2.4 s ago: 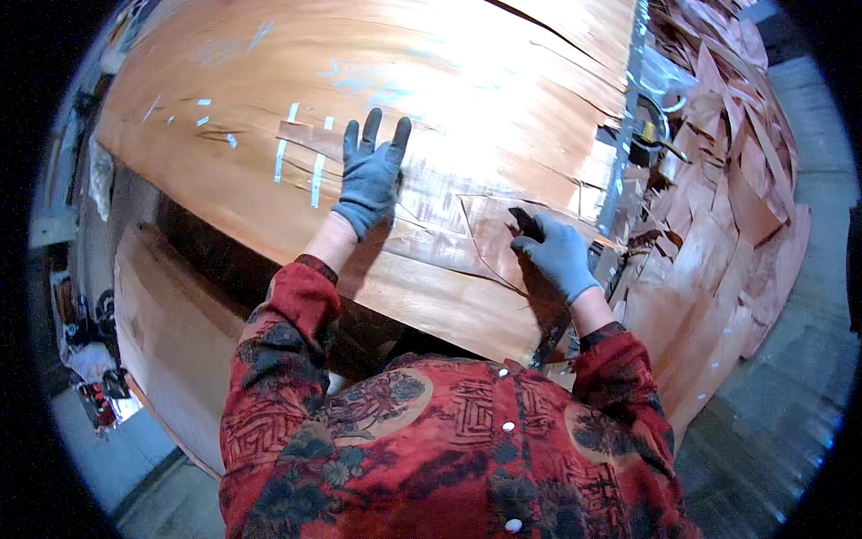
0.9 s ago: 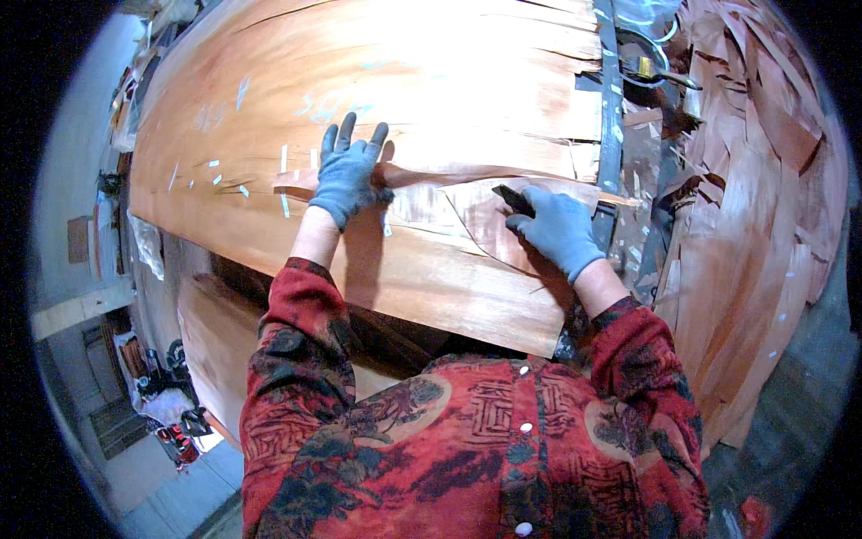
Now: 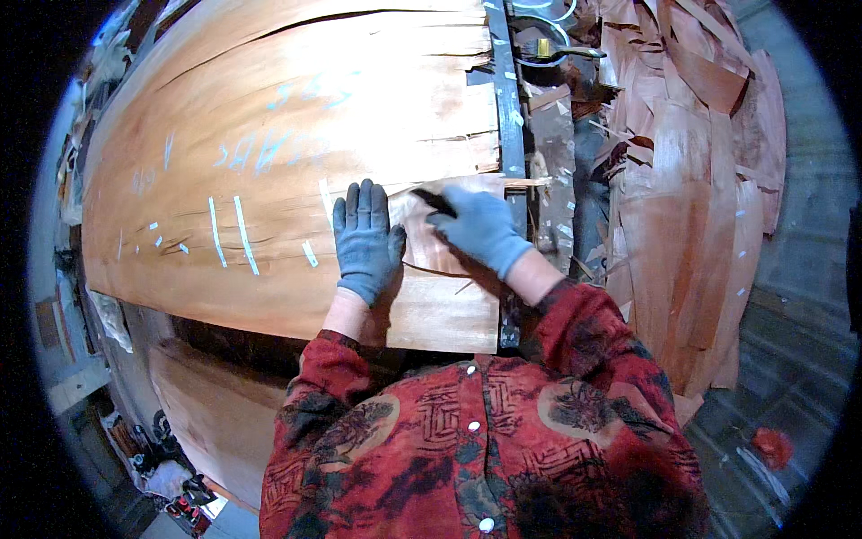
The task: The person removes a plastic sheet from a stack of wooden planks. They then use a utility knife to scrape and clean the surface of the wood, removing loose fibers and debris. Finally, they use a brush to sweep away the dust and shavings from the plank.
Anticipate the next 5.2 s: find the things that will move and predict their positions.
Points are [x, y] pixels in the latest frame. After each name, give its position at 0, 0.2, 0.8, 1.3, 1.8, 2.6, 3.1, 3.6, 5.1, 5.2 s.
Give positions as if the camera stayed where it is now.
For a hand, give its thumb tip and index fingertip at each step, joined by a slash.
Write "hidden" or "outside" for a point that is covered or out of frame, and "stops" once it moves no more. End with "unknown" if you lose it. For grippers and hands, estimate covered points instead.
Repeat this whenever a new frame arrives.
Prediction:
black utility knife: [436, 203] [532, 175] [648, 256] [431, 184] [411, 222] stops
long strip of white paper tape: hidden hidden hidden hidden hidden [566, 13] [566, 13] [583, 10] outside outside
left hand: [395, 228]/[376, 184] [393, 229]/[373, 188] [394, 226]/[374, 188] [404, 213]/[381, 177] [383, 224]/[366, 185] [373, 250]/[357, 205] [355, 267]/[315, 227] [581, 16]/[572, 29] [570, 17]/[576, 28] [577, 17]/[578, 25]
right hand: [437, 213]/[448, 198] [512, 187]/[527, 164] [637, 258]/[642, 247] [439, 202]/[452, 176] [585, 237]/[581, 223] [617, 146]/[609, 142] [578, 23]/[579, 27] [614, 35]/[607, 33] outside outside

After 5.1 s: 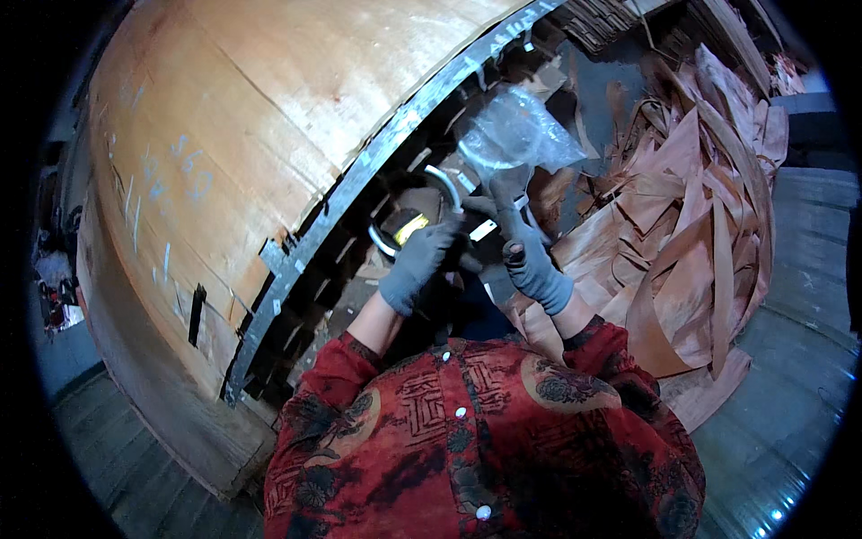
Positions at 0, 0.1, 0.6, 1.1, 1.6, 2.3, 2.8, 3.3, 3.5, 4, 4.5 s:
brush with yellow band and wooden handle: [412, 230] [412, 230] [412, 230] [412, 230] [412, 230] [412, 230] [420, 235] [452, 251] [454, 263] [436, 224] [439, 223]
long strip of white paper tape: [482, 232] [472, 246] [437, 264] [428, 270] [435, 265] [423, 264] [457, 228] [452, 231] [446, 232] [439, 250] [344, 293]
left hand: [461, 232]/[469, 243] [462, 242]/[466, 245] [426, 274]/[433, 249] [418, 272]/[410, 222] [423, 272]/[380, 218] [418, 269]/[392, 220] [397, 242]/[353, 225] [398, 235]/[369, 217] [402, 236]/[371, 217] [403, 234]/[370, 217] [288, 352]/[270, 349]
right hand: [517, 246]/[499, 182] [496, 264]/[475, 194] [462, 253]/[443, 227] [459, 235]/[430, 236] [458, 259]/[451, 251] [436, 256]/[426, 254] [457, 285]/[443, 240] [485, 280]/[467, 254] [488, 274]/[473, 256] [479, 247]/[457, 230] [473, 246]/[461, 233]

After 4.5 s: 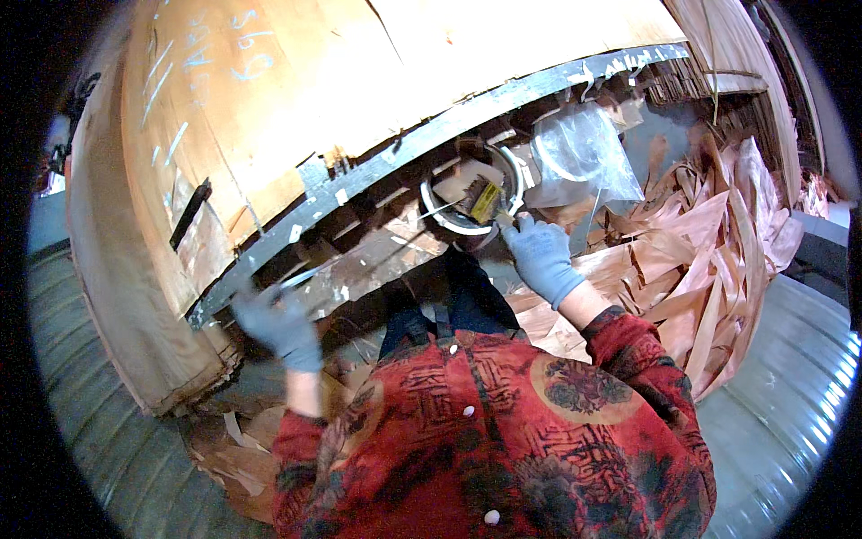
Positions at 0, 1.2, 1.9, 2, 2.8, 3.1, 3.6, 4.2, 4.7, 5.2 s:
black utility knife: [190, 214] [190, 214] [190, 214] [190, 214] [192, 218] [187, 137] [203, 118] stops
pointed pinkish veneer patch: [203, 241] [203, 241] [203, 241] [203, 241] [203, 241] [203, 241] [203, 241] [199, 190] [256, 84] [224, 156]
long strip of white paper tape: [370, 243] [295, 313] [307, 177] [295, 178] [223, 188] [255, 181] [236, 178] [264, 235] [318, 192] [302, 227]
cracked brown veneer piece: hidden hidden hidden hidden hidden hidden hidden [179, 223] [234, 290] hidden
left hand: [283, 289]/[262, 281] [264, 305]/[204, 255] [241, 242]/[189, 193] [236, 238]/[185, 193] [225, 253]/[182, 241] [234, 254]/[204, 229] [236, 263]/[207, 234] [227, 273]/[160, 275] [235, 245]/[209, 220] [217, 295]/[185, 289]
right hand: [518, 239]/[509, 222] [331, 316]/[328, 301] [271, 236]/[248, 215] [259, 238]/[250, 222] [230, 213]/[230, 207] [239, 144]/[231, 146] [235, 183]/[236, 178] [228, 168]/[234, 171] [326, 51]/[321, 72] [262, 122]/[267, 140]

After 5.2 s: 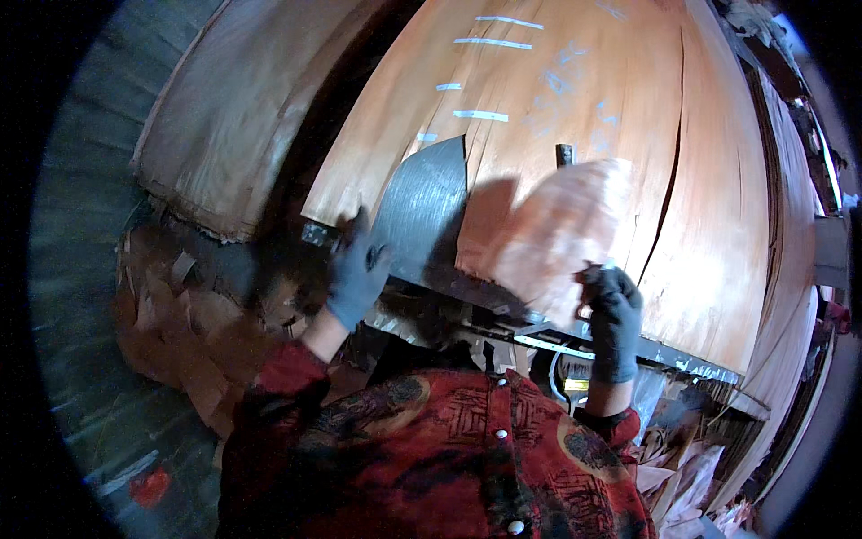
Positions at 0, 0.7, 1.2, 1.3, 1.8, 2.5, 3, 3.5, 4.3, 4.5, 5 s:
pointed pinkish veneer patch: [563, 240] [429, 203] stops
long strip of white paper tape: [552, 342] [465, 234] [466, 238] [466, 236] [466, 232] [489, 256] [514, 225] [515, 232] [501, 239] [488, 210] [501, 257]
left hand: [383, 251]/[362, 210] [437, 130]/[461, 108] [446, 146]/[466, 126] [447, 149]/[466, 130] [446, 155]/[465, 130] [444, 161]/[464, 130] [448, 158]/[465, 104] [447, 155]/[468, 121] [524, 138]/[515, 93] [523, 136]/[512, 88] [515, 152]/[496, 101]
right hand: [607, 269]/[586, 268] [462, 219]/[457, 225] [462, 226]/[461, 231] [463, 226]/[462, 231] [463, 224]/[463, 228] [486, 230]/[485, 229] [472, 148]/[486, 158] [479, 152]/[502, 159] [504, 192]/[504, 188] [496, 215]/[491, 214] [491, 197]/[499, 206]

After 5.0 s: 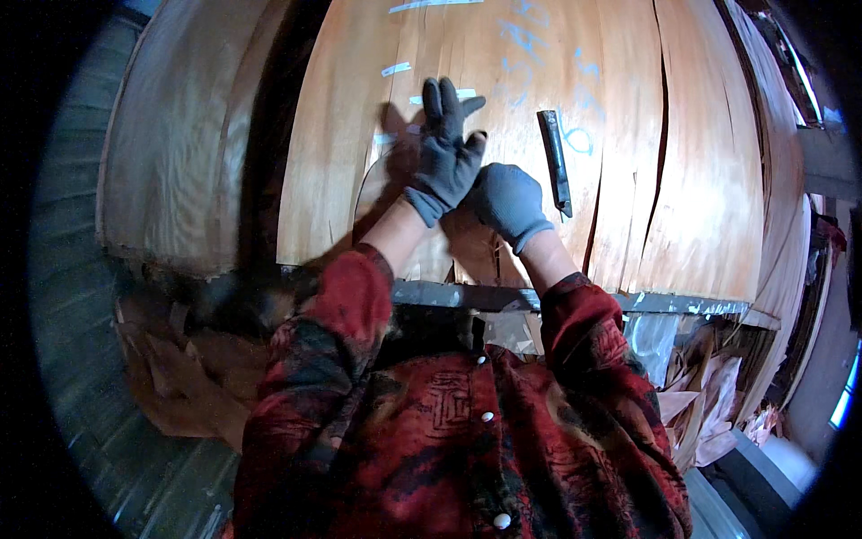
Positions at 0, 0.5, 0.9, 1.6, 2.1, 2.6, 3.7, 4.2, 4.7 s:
long strip of white paper tape: [494, 249] [467, 240] [417, 186] [487, 251] [451, 289] [445, 290] [465, 318] [512, 288] [511, 278]
left hand: [485, 135]/[448, 80] [485, 154]/[453, 98] [392, 240]/[356, 202] [398, 222]/[368, 171] [349, 223]/[346, 188] [358, 273]/[327, 241] [480, 223]/[455, 173] [485, 262]/[464, 189] [459, 293]/[471, 263]
right hand: [467, 187]/[478, 192] [481, 255]/[475, 247] [429, 190]/[434, 196] [388, 160]/[412, 158] [392, 249]/[396, 253] [388, 253]/[400, 255] [476, 329]/[477, 311] [526, 296]/[524, 292] [531, 283]/[514, 280]

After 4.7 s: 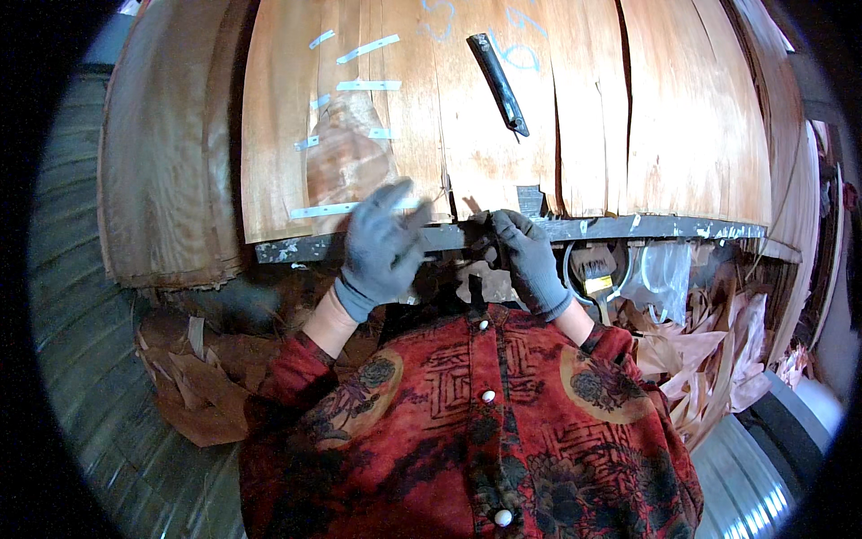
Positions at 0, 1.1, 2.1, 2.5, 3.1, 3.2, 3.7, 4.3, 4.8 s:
long strip of white paper tape: [478, 213] [520, 260] [571, 253] [574, 254] [611, 255] [617, 251] [608, 250] [595, 267] hidden
left hand: [419, 235]/[424, 201] [438, 186]/[458, 145] [533, 151]/[570, 113] [548, 136]/[571, 92] [579, 153]/[611, 122] [581, 163]/[621, 140] [596, 174]/[629, 159] [584, 165]/[619, 154] [393, 150]/[371, 97]
right hand: [499, 214]/[483, 216] [549, 229]/[539, 233] [546, 162]/[556, 164] [559, 169]/[574, 174] [633, 198]/[624, 198] [627, 182]/[621, 184] [625, 172]/[628, 176] [651, 222]/[645, 233] [654, 215]/[680, 202]

